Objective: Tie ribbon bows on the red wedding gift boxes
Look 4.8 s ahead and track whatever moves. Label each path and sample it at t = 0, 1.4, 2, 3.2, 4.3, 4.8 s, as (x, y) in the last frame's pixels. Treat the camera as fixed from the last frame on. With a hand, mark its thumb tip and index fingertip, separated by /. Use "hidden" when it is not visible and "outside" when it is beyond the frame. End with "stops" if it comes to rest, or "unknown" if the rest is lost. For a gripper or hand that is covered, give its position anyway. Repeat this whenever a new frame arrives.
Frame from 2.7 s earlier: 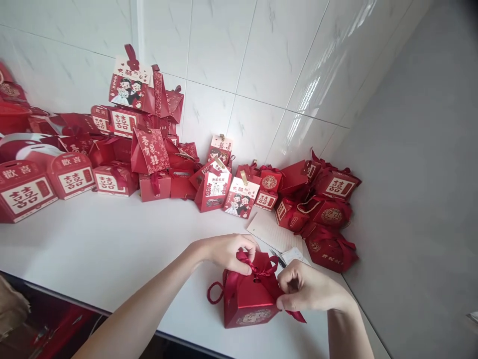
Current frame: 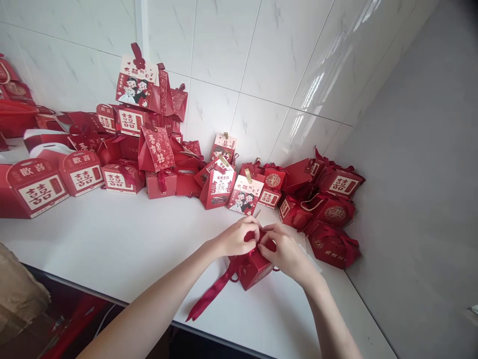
red gift box with cord handles: (252, 263) (249, 260) (249, 259) (248, 257) stops
red satin ribbon: (220, 282) (220, 281) (223, 284) (240, 265) (264, 223) (264, 230)
left hand: (253, 240)/(257, 244) (254, 237)/(255, 241) (255, 230)/(254, 236) (257, 232)/(256, 232) (238, 204)/(236, 209) (224, 197)/(221, 195)
right hand: (262, 245)/(262, 251) (261, 239)/(259, 244) (260, 238)/(260, 243) (260, 230)/(258, 238) (287, 226)/(279, 226) (324, 221)/(319, 225)

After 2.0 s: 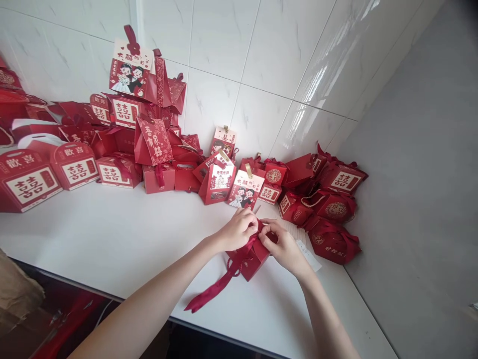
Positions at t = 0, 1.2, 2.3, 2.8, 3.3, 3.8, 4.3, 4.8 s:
red gift box with cord handles: (249, 255) (248, 253) (249, 248) (249, 251) (250, 251) (249, 252) (259, 244) (265, 236)
red satin ribbon: (223, 280) (240, 261) (265, 219) (264, 226) (281, 235) (264, 230) (269, 222) (272, 217)
left hand: (255, 226)/(254, 232) (257, 229)/(256, 228) (238, 200)/(236, 205) (224, 192)/(221, 190) (254, 213)/(257, 204) (253, 234)/(265, 216) (247, 220)/(256, 210) (250, 229)/(257, 233)
right hand: (261, 234)/(261, 239) (260, 226)/(258, 234) (289, 223)/(280, 222) (327, 218)/(322, 222) (310, 217)/(308, 222) (259, 244)/(260, 228) (280, 235)/(282, 227) (288, 228)/(282, 225)

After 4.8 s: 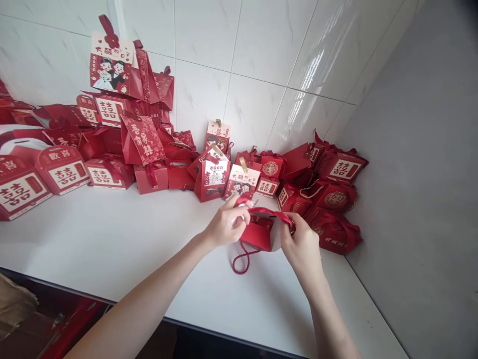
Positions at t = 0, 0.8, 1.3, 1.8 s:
red gift box with cord handles: (258, 231) (264, 232) (258, 233) (257, 269)
red satin ribbon: (266, 211) (270, 208) (254, 207) (272, 235)
left hand: (244, 225)/(250, 229) (244, 232)/(254, 234) (229, 219)/(232, 234) (215, 225)/(213, 248)
right hand: (284, 221)/(277, 219) (288, 218)/(284, 225) (294, 234)/(286, 239) (299, 262)/(287, 271)

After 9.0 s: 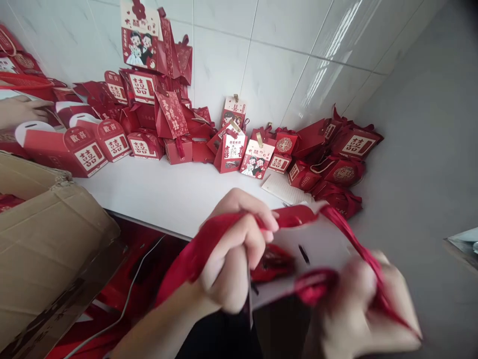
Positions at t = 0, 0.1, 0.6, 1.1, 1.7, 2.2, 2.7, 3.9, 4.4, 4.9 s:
red gift box with cord handles: (291, 259) (282, 215) (267, 201) (268, 203) (268, 203) (268, 204) (266, 206) stops
red satin ribbon: (329, 214) (299, 176) (269, 172) (272, 175) (277, 181) (272, 180) (268, 187) (274, 192) (276, 195) (283, 195)
left hand: (258, 222)/(245, 271) (261, 199)/(264, 222) (252, 163)/(254, 165) (244, 161)/(243, 160) (227, 151)/(225, 147) (256, 174)/(263, 181) (263, 181)/(267, 188) (266, 190)/(268, 189) (244, 164)/(249, 163) (240, 167)/(242, 164)
right hand: (332, 232)/(321, 230) (320, 192)/(311, 206) (295, 173)/(286, 176) (305, 173)/(299, 177) (325, 162)/(318, 168) (285, 189)/(280, 180) (277, 194)/(277, 178) (280, 200)/(274, 190) (312, 180)/(303, 178) (344, 188)/(343, 185)

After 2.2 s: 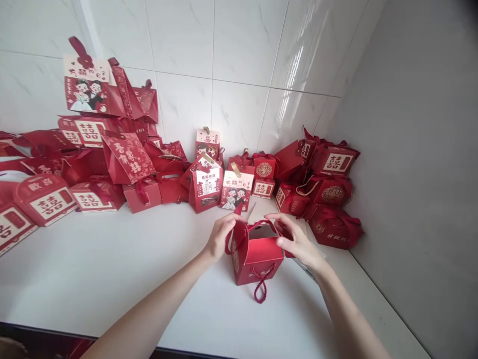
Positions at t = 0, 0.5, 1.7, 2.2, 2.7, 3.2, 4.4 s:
red satin ribbon: (255, 223) (252, 234) (260, 238) (265, 240) (274, 239) (274, 242) (272, 235)
left hand: (235, 219)/(246, 224) (244, 228)/(251, 235) (250, 238)/(253, 234) (220, 206)/(227, 203) (216, 209)/(219, 205) (227, 212)/(233, 212) (251, 222)/(259, 226)
right hand: (272, 237)/(265, 221) (264, 243)/(262, 218) (270, 252)/(261, 233) (304, 214)/(293, 212) (342, 218)/(341, 216) (341, 220)/(332, 215) (281, 222)/(286, 214)

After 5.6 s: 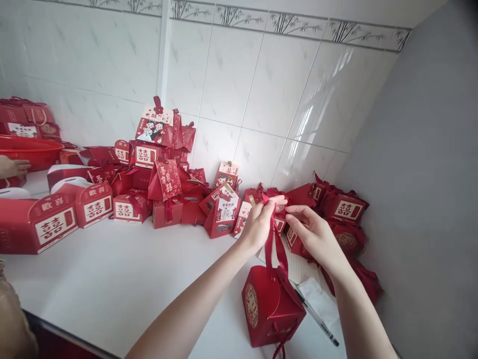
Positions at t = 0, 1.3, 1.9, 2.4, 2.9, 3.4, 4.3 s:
red satin ribbon: (273, 239) (324, 222) (330, 220) (311, 221) (306, 233) (283, 250) (295, 271)
left hand: (273, 199)/(288, 197) (338, 238)/(346, 200) (330, 230)/(327, 226) (310, 206)/(310, 213) (313, 205)/(308, 215) (269, 170)/(272, 177) (284, 195)/(285, 180)
right hand: (288, 216)/(286, 211) (326, 225)/(323, 226) (330, 223)/(328, 222) (335, 221)/(332, 219) (335, 215)/(329, 230) (336, 295)/(335, 306) (360, 230)/(359, 243)

